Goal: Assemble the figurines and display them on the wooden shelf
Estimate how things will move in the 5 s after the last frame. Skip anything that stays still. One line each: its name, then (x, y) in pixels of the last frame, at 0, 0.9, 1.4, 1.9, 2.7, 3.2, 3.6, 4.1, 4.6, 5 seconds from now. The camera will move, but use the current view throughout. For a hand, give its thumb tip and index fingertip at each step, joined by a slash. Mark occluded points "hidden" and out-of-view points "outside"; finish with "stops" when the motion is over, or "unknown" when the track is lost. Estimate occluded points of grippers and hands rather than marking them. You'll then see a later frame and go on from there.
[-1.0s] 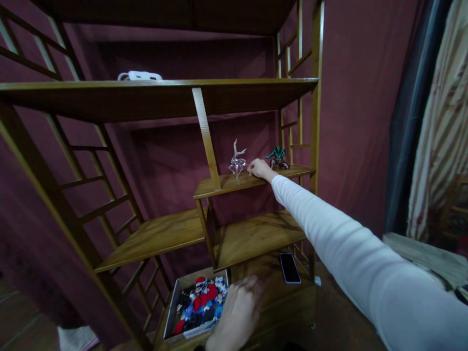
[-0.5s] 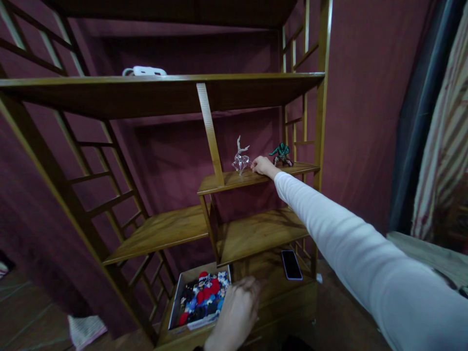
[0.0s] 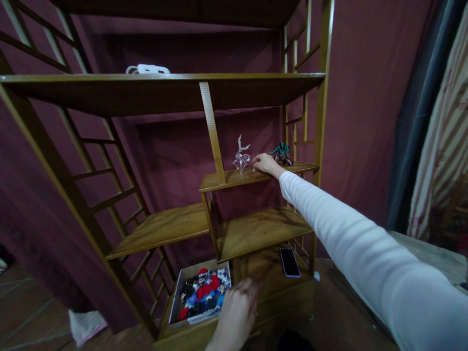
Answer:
blue and white block figurine: (221, 301) (221, 301) (221, 301) (221, 301) (221, 301) (221, 301) (221, 301) (221, 301) (221, 301) (217, 287)
left hand: (252, 296)/(266, 286) (210, 340)/(208, 332) (186, 303)/(185, 301) (180, 294)/(182, 291) (213, 295)/(213, 291) (208, 294)/(211, 290) (215, 285)/(214, 286) (220, 301)/(223, 299) (222, 304)/(224, 299) (217, 288)/(214, 287)
right hand: (256, 166)/(253, 163) (263, 327)/(253, 325) (236, 317)/(226, 317) (228, 299)/(220, 299) (223, 288)/(218, 291) (224, 287)/(220, 286) (213, 285)/(214, 283) (218, 279)/(220, 277) (220, 276)/(222, 275) (222, 277)/(224, 274)

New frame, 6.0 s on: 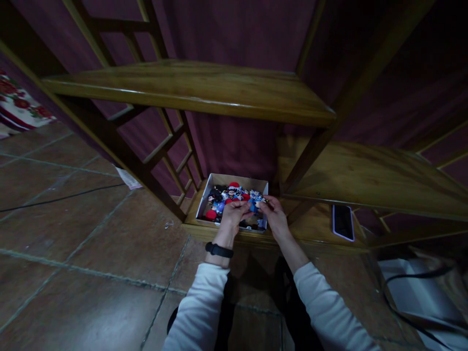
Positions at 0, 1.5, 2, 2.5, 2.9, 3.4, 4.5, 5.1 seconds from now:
blue and white block figurine: (256, 201) (253, 206) (253, 206) (254, 206) (253, 205) (253, 209) (289, 280) (287, 277)
left hand: (254, 204)/(251, 205) (251, 206)/(247, 206) (250, 204)/(246, 206) (251, 206)/(248, 207) (250, 207)/(248, 208) (250, 211)/(247, 210) (290, 290)/(286, 277) (285, 286)/(283, 276)
right hand: (262, 203)/(263, 197) (256, 208)/(257, 202) (255, 207)/(255, 202) (255, 208)/(254, 200) (255, 206)/(254, 198) (256, 210)/(255, 200) (306, 298)/(296, 280) (306, 298)/(293, 279)

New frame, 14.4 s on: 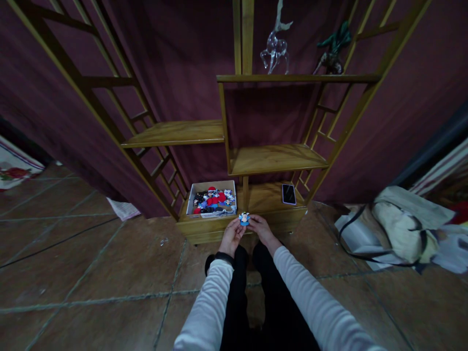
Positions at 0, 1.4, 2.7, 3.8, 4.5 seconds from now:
left hand: (241, 221)/(240, 219) (242, 223)/(239, 217) (245, 224)/(242, 217) (244, 222)/(242, 219) (252, 225)/(249, 219)

